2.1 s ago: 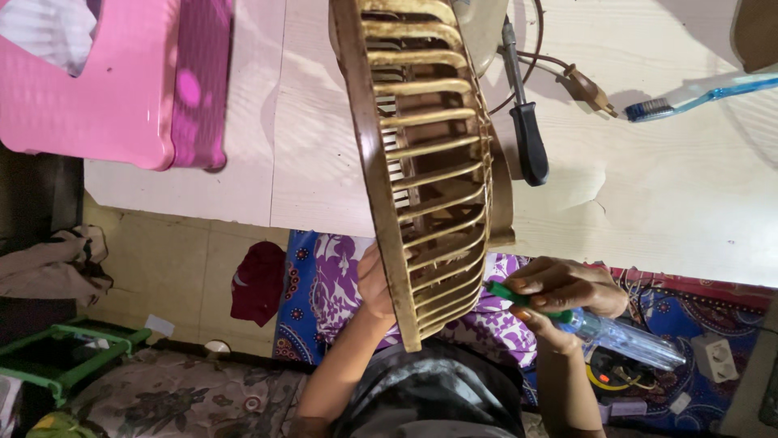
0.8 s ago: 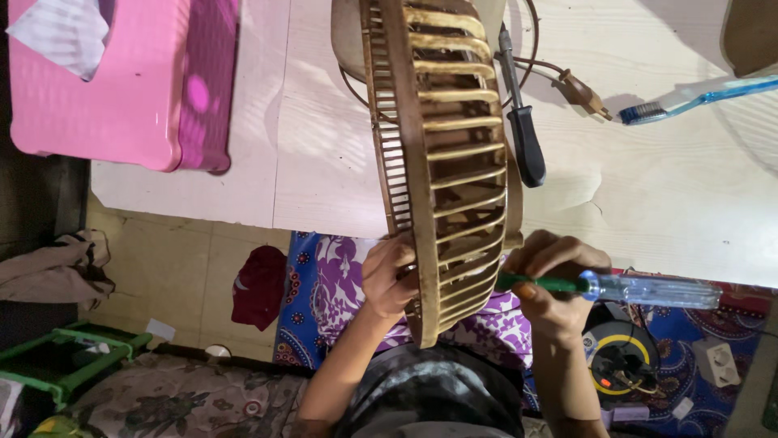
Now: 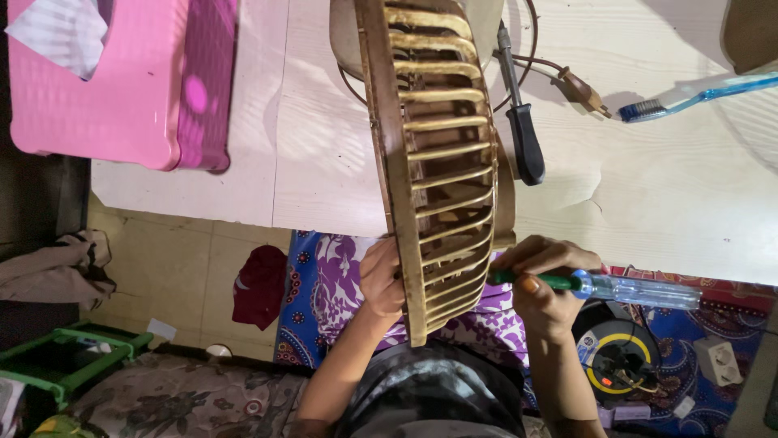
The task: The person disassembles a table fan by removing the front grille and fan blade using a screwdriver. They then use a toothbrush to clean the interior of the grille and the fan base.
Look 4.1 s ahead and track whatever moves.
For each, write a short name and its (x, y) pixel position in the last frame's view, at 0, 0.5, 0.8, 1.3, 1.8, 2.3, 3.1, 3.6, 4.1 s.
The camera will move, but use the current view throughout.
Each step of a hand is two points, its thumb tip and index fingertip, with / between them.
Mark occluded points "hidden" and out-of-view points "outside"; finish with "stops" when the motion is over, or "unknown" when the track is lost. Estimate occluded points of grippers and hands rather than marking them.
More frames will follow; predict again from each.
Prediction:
bronze plastic fan grille: (435, 164) (438, 161) (433, 160) (429, 163) (420, 165) (398, 169) (400, 167) (407, 164) (442, 121)
green screwdriver with clear blue handle: (583, 285) (586, 291) (582, 291) (578, 278) (564, 292) (561, 300) (560, 300) (562, 298) (566, 281)
left hand: (442, 269)/(421, 269) (441, 271)/(422, 268) (438, 272)/(422, 264) (442, 277)/(428, 265) (433, 280)/(430, 256) (442, 277)/(437, 250) (443, 280)/(435, 251) (444, 283)/(433, 254) (447, 250)/(434, 218)
right hand: (528, 286)/(522, 275) (525, 289)/(520, 278) (526, 290)/(519, 279) (531, 280)/(519, 269) (521, 296)/(511, 284) (514, 303)/(505, 291) (508, 298)/(507, 285) (512, 297)/(512, 285) (510, 263)/(506, 247)

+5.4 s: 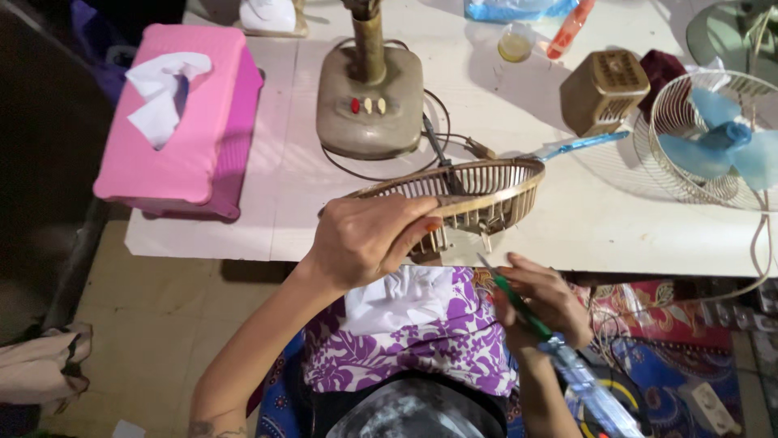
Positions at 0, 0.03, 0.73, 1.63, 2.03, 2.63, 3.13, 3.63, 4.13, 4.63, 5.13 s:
bronze plastic fan grille: (440, 204) (442, 203) (445, 197) (441, 197) (436, 196) (433, 194) (432, 191) (430, 199) (427, 199) stops
green screwdriver with clear blue handle: (553, 344) (546, 348) (487, 329) (488, 329) (495, 325) (499, 324) (488, 320) (471, 322) (447, 328) stops
left hand: (432, 220)/(428, 203) (436, 223)/(433, 203) (428, 219)/(430, 203) (425, 220)/(424, 205) (421, 218)/(423, 202) (416, 216)/(415, 200) (412, 216)/(410, 201) (382, 217)/(379, 208) (360, 219)/(362, 211) (352, 217)/(354, 212) (351, 217)/(350, 215)
right hand: (501, 285)/(525, 279) (492, 289)/(520, 281) (452, 258)/(471, 264) (450, 257)/(469, 265) (452, 254)/(469, 260) (453, 253)/(470, 260) (447, 248)/(462, 256) (424, 258)/(443, 263) (408, 265)/(420, 275) (402, 265)/(414, 273) (396, 270)/(409, 276)

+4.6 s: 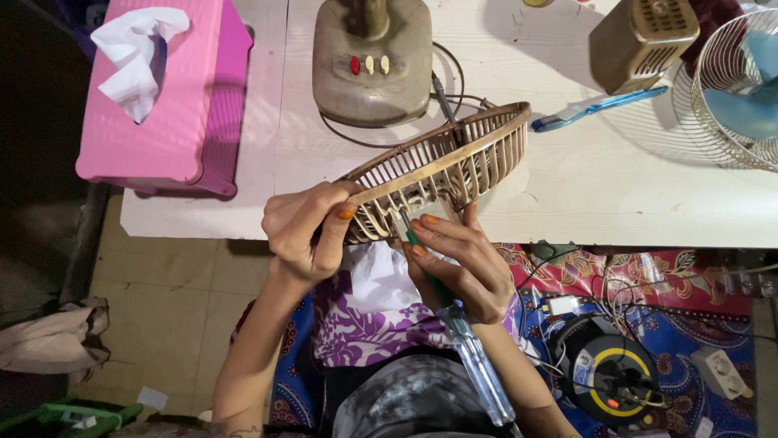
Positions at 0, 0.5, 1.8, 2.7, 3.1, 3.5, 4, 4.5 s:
green screwdriver with clear blue handle: (452, 314) (451, 315) (461, 316) (473, 310) (475, 308) (472, 310) (477, 306) (482, 307)
left hand: (349, 196)/(351, 190) (348, 196)/(347, 194) (352, 195)/(356, 188) (366, 196)/(364, 186) stops
right hand: (407, 246)/(420, 255) (400, 252)/(414, 259) (412, 247)/(424, 251) (416, 242)/(432, 247) (421, 242)/(435, 244) (421, 242)/(436, 244) (422, 239)/(436, 241) (424, 241)/(441, 245)

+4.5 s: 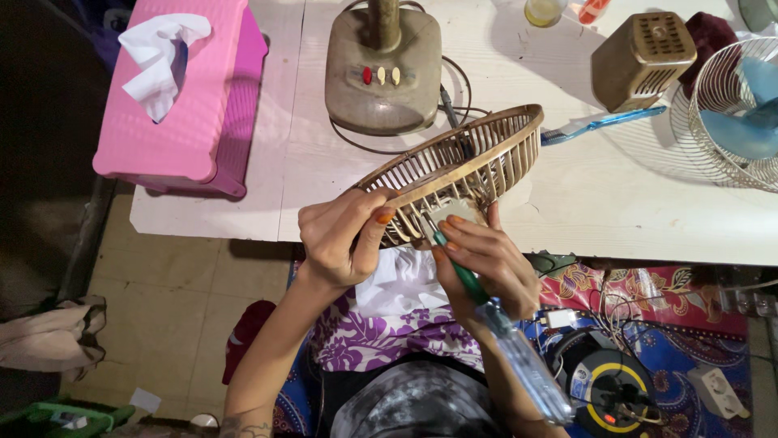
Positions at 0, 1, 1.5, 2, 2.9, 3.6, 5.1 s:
bronze plastic fan grille: (447, 173) (448, 174) (445, 176) (446, 176) (440, 176) (433, 174) (424, 174)
green screwdriver with clear blue handle: (491, 311) (498, 309) (492, 311) (489, 313) (486, 317) (476, 319) (458, 318)
left hand: (386, 203)/(384, 192) (391, 204)/(386, 196) (387, 204)/(383, 194) (387, 205)/(384, 195) (374, 207)/(375, 199) (360, 205)/(360, 204) (333, 219)/(335, 211)
right hand: (436, 246)/(453, 250) (441, 243)/(454, 245) (435, 251)/(449, 252) (429, 253)/(443, 255) (438, 249)/(445, 252) (422, 254)/(435, 256) (404, 252)/(416, 257)

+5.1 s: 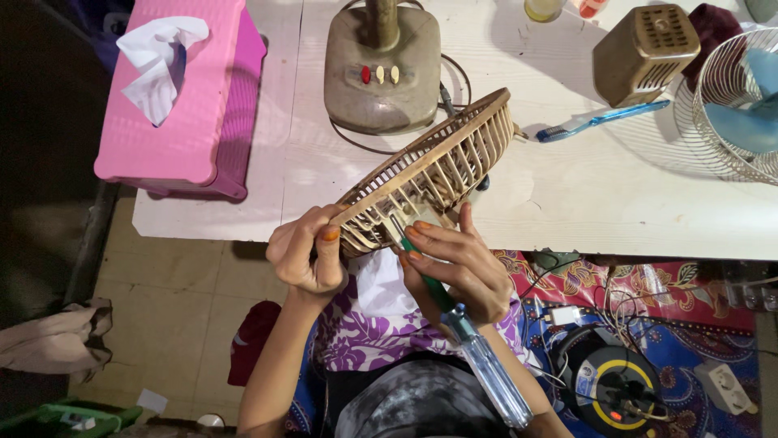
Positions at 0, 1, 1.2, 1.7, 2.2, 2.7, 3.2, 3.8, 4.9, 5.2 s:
green screwdriver with clear blue handle: (457, 319) (438, 322) (441, 329) (437, 323) (450, 324) (456, 317) (461, 319) (465, 319) (445, 319) (460, 322)
right hand: (403, 253)/(414, 258) (395, 252)/(400, 262) (392, 260)/(397, 266) (396, 253)/(401, 263) (403, 248)/(413, 249) (403, 245)/(410, 248) (408, 251)/(409, 249) (407, 251)/(416, 248) (399, 244)/(408, 250) (404, 249)/(416, 252)

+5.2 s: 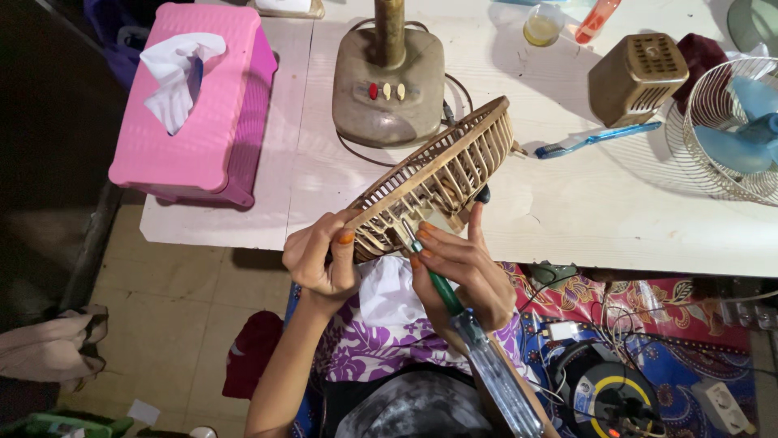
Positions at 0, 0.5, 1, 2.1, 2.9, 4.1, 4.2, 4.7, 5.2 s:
green screwdriver with clear blue handle: (467, 324) (452, 321) (470, 323) (466, 316) (453, 319) (474, 343) (469, 338) (471, 336) (470, 331)
right hand: (414, 252)/(426, 255) (413, 250)/(417, 255) (418, 254)/(429, 257) (417, 251)/(429, 252) (408, 247)/(419, 252) (414, 284)/(424, 287) (408, 278)/(418, 281) (408, 277)/(415, 282) (398, 291)/(408, 290)

